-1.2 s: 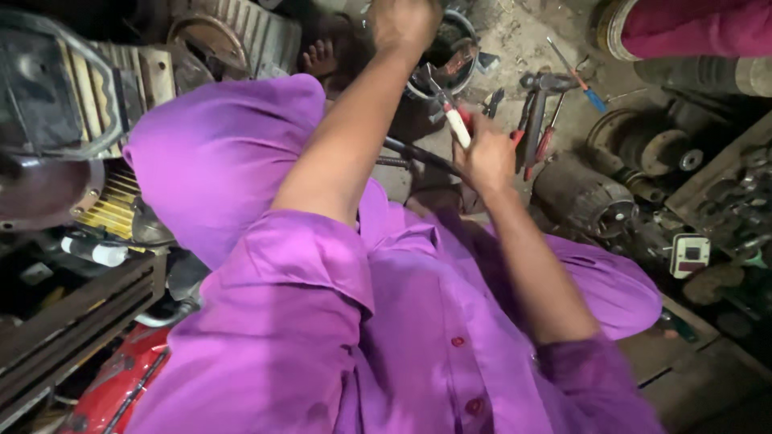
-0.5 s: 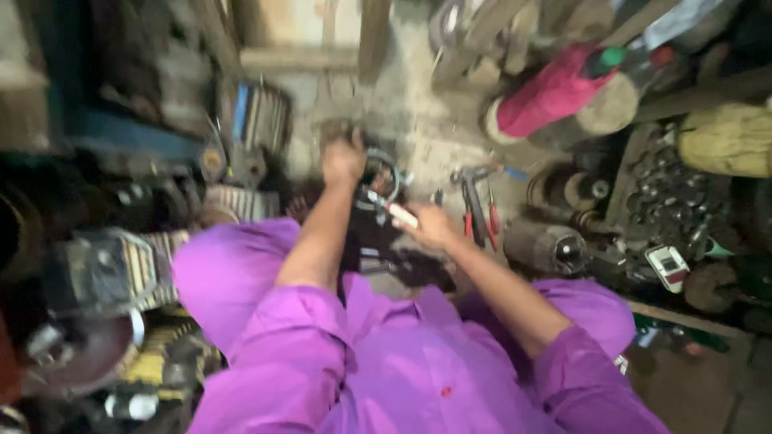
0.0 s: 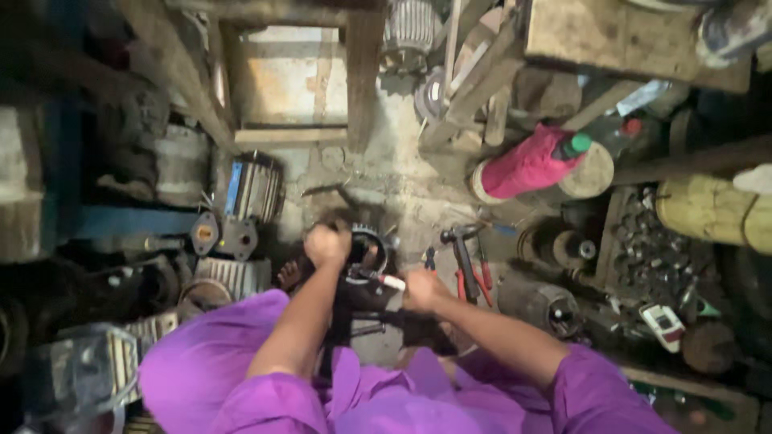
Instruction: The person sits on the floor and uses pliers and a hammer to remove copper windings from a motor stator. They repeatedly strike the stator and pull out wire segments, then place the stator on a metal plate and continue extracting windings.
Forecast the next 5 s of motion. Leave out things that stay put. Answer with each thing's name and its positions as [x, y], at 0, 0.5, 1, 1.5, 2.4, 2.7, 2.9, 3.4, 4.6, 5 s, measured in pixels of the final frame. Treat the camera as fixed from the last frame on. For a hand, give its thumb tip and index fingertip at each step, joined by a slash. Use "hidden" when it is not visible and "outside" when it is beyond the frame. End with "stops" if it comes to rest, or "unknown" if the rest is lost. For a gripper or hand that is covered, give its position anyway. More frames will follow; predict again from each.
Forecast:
pliers with red and white handles: [388, 281] [388, 276] [391, 288] [392, 301] [380, 329] [372, 339] [376, 333] [382, 284] [400, 284] [404, 295]
round finned motor stator with copper windings: [364, 251] [369, 243] [365, 259] [367, 264] [357, 289] [352, 291] [353, 292] [366, 246] [347, 248] [354, 254]
left hand: [341, 216]/[331, 231] [357, 206]/[341, 218] [344, 226]/[330, 237] [356, 229]/[344, 220] [327, 255]/[322, 262] [322, 253]/[311, 251] [329, 257]/[325, 262] [357, 205]/[332, 199] [338, 243]/[333, 225] [350, 257]/[342, 232]
right hand: [409, 298]/[406, 285] [401, 295]/[405, 286] [412, 304]/[405, 293] [406, 312]/[397, 301] [405, 332]/[402, 323] [396, 338]/[394, 325] [394, 341]/[393, 330] [395, 295]/[394, 280] [411, 303]/[403, 282] [416, 316]/[410, 294]

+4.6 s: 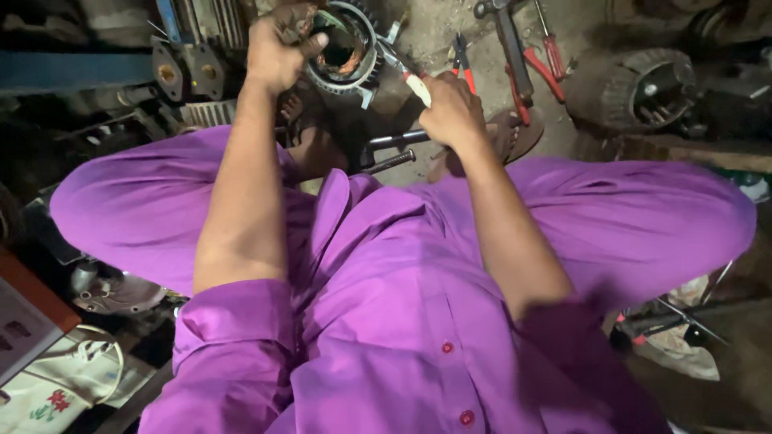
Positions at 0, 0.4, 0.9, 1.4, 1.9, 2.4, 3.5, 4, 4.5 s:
pliers with red and white handles: [415, 82] [418, 89] [370, 93] [363, 81] [380, 84] [419, 84] [391, 78] stops
round finned motor stator with copper windings: [340, 47] [340, 48] [351, 46] [355, 45] [358, 34] [359, 31] [307, 42] stops
left hand: [325, 41]/[313, 16] [333, 52]/[312, 15] [344, 17]/[336, 28] [352, 15]/[329, 25] [368, 31]/[354, 51] [367, 6]/[366, 39] unknown
right hand: [433, 105]/[421, 80] [439, 119]/[430, 93] [403, 107]/[376, 97] [402, 101]/[391, 91] [404, 98]/[396, 62] [460, 101]/[433, 76] unknown

